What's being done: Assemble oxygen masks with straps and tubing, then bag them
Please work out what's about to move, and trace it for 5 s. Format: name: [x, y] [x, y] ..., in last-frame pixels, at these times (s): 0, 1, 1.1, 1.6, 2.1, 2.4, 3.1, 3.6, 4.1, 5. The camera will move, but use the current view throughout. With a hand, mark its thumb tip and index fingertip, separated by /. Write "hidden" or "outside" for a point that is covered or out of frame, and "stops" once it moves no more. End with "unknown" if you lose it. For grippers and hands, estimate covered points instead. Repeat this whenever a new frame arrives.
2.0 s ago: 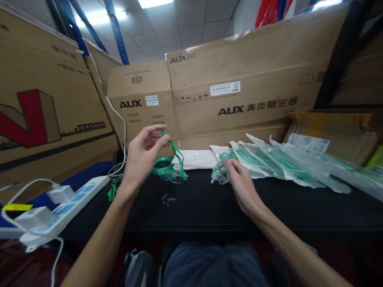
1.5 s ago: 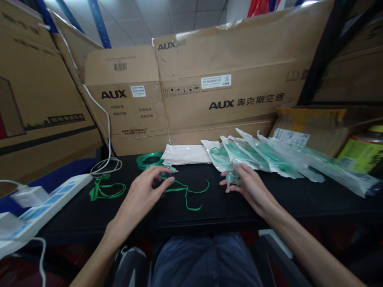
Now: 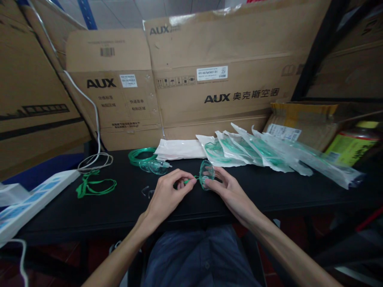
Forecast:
clear green oxygen mask: [206, 175] [202, 176] [202, 176] [198, 184] [205, 195] [205, 193] [202, 196] [201, 197] [199, 196] [207, 199]
green elastic strap: [188, 181] [184, 182] [184, 182] [188, 178] [200, 173] [200, 173] [199, 175] [196, 177] stops
left hand: [194, 181]/[194, 183] [190, 180]/[189, 182] [190, 180]/[189, 183] [191, 179]/[192, 181] [190, 178]/[193, 178] [193, 181]/[196, 180] [196, 188]/[200, 185] [196, 189]/[199, 189] [197, 191]/[200, 190] [198, 190]/[201, 191]
right hand: [205, 180]/[204, 170] [204, 184]/[208, 169] [203, 186]/[208, 171] [204, 192]/[209, 185] [198, 197]/[198, 181] [205, 189]/[195, 185] [201, 189]/[191, 181] [206, 191]/[195, 176] [204, 192]/[196, 176] [204, 188]/[203, 192]

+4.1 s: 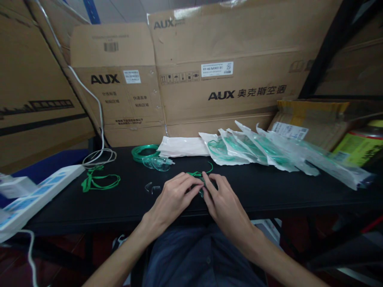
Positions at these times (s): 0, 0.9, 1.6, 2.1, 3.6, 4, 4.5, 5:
clear green oxygen mask: [202, 193] [210, 196] [196, 191] [196, 193] [208, 188] [212, 186] [211, 189] [216, 181]
green elastic strap: [198, 174] [199, 174] [194, 179] [194, 181] [205, 186] [196, 182] [182, 192] [187, 216]
left hand: [200, 188]/[203, 187] [201, 187]/[205, 188] [197, 190]/[198, 185] [197, 193]/[201, 183] [199, 187]/[199, 183] [193, 170]/[193, 174] [200, 168]/[199, 171] [211, 180]/[217, 180]
right hand: [206, 190]/[199, 174] [208, 185]/[206, 190] [215, 183]/[212, 188] [203, 188]/[198, 190] [203, 194]/[200, 175] [210, 190]/[203, 174] [213, 186]/[206, 180] [212, 175]/[209, 173]

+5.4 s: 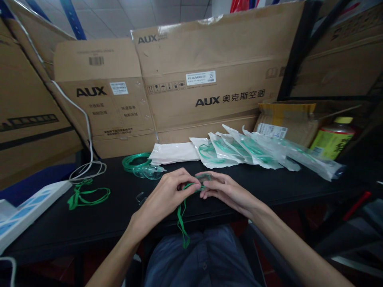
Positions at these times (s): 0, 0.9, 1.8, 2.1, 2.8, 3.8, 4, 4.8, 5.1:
clear green oxygen mask: [204, 184] [202, 180] [195, 184] [196, 188] [183, 184] [200, 181] [200, 182] [210, 175] [207, 173]
green elastic strap: [182, 219] [181, 222] [182, 221] [184, 223] [185, 218] [201, 212] [206, 216] [187, 188] [199, 178]
left hand: [199, 186]/[201, 187] [200, 189]/[202, 190] [197, 189]/[202, 179] [200, 190]/[203, 181] [186, 184]/[189, 178] [195, 176]/[200, 172] [196, 176]/[199, 171] [178, 171]/[181, 169] [196, 183]/[200, 184]
right hand: [204, 185]/[198, 179] [201, 180]/[208, 178] [199, 187]/[201, 183] [201, 183]/[202, 188] [206, 179]/[207, 186] [203, 187]/[198, 171] [199, 191]/[198, 173] [208, 177]/[212, 180] [202, 179]/[204, 172]

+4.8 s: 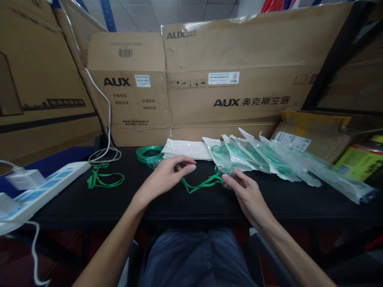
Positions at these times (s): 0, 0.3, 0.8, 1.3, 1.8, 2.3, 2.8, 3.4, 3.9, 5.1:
clear green oxygen mask: [226, 175] [222, 174] [218, 180] [226, 176] [225, 177] [224, 178] [230, 175] [264, 180] [235, 182] [219, 201]
green elastic strap: [200, 185] [214, 177] [181, 178] [199, 184] [200, 186] [200, 187] [205, 188] [245, 184] [237, 208] [224, 226]
coil of green tubing: [150, 153] [150, 153] [150, 153] [150, 153] [150, 151] [133, 138] [129, 115] [203, 187] [203, 187] [199, 186]
left hand: [195, 167]/[196, 166] [212, 181]/[215, 183] [211, 189]/[212, 196] [146, 153]/[150, 151] [147, 152]/[148, 151] [131, 135]/[130, 136] [121, 117]/[123, 117] [205, 203]/[211, 195] [191, 175]/[193, 176] [192, 178]/[193, 179]
right hand: [224, 177]/[228, 181] [218, 179]/[219, 172] [210, 190]/[210, 174] [221, 176]/[216, 170] [221, 179]/[215, 174] [221, 179]/[215, 173] [226, 175]/[221, 167] [257, 169]/[256, 168] [224, 187]/[226, 178] [211, 217]/[210, 208]

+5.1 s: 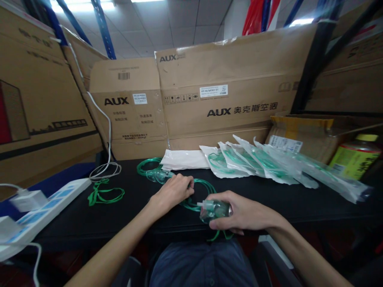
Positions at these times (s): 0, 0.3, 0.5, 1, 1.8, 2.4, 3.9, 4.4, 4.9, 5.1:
clear green oxygen mask: [215, 210] [222, 202] [226, 201] [222, 190] [220, 197] [218, 200] [217, 178] [218, 178] [217, 184] [216, 179]
green elastic strap: [221, 235] [230, 228] [232, 227] [232, 210] [230, 213] [228, 216] [221, 188] [216, 196] [217, 198] [207, 180]
coil of green tubing: [198, 195] [197, 197] [197, 199] [187, 194] [189, 196] [189, 195] [189, 197] [190, 202] [199, 208] [203, 202]
left hand: [190, 189]/[192, 189] [187, 196]/[193, 195] [191, 202]/[194, 201] [201, 193]/[201, 196] [202, 198]/[204, 199] [203, 199]/[203, 201] [197, 182]/[202, 178] [193, 187]/[195, 183] [197, 187]/[196, 185] [195, 180]/[198, 179]
right hand: [208, 227]/[208, 218] [214, 219]/[209, 212] [220, 213]/[215, 202] [213, 187]/[218, 192] [210, 198]/[213, 203] [209, 200]/[213, 207] [207, 183]/[208, 176] [210, 184]/[206, 176] [211, 178]/[211, 173] [216, 173]/[210, 170]

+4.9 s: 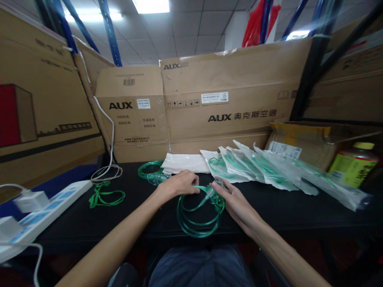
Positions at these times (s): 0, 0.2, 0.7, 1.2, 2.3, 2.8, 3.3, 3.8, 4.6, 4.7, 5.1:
clear green oxygen mask: [218, 188] [216, 184] [219, 181] [223, 180] [245, 203] [257, 206] [253, 205] [249, 206] stops
green elastic strap: [218, 203] [207, 184] [208, 183] [212, 186] [232, 206] [244, 212] [239, 213] [236, 213] stops
coil of green tubing: [199, 212] [204, 207] [208, 208] [211, 211] [238, 244] [253, 249] [248, 244] [244, 246] stops
empty white packaging bag: [186, 162] [186, 162] [186, 162] [188, 162] [199, 182] [198, 181] [197, 181] [197, 181] [198, 179] stops
left hand: [197, 191]/[196, 190] [196, 185]/[199, 183] [200, 184]/[203, 187] [193, 170]/[193, 167] [177, 175]/[187, 174] unknown
right hand: [212, 183]/[211, 177] [216, 177]/[211, 174] [212, 184]/[209, 186] [217, 186]/[213, 190] [240, 212]/[234, 219] [255, 220]/[248, 230] [251, 216]/[244, 226] [246, 218]/[239, 223] stops

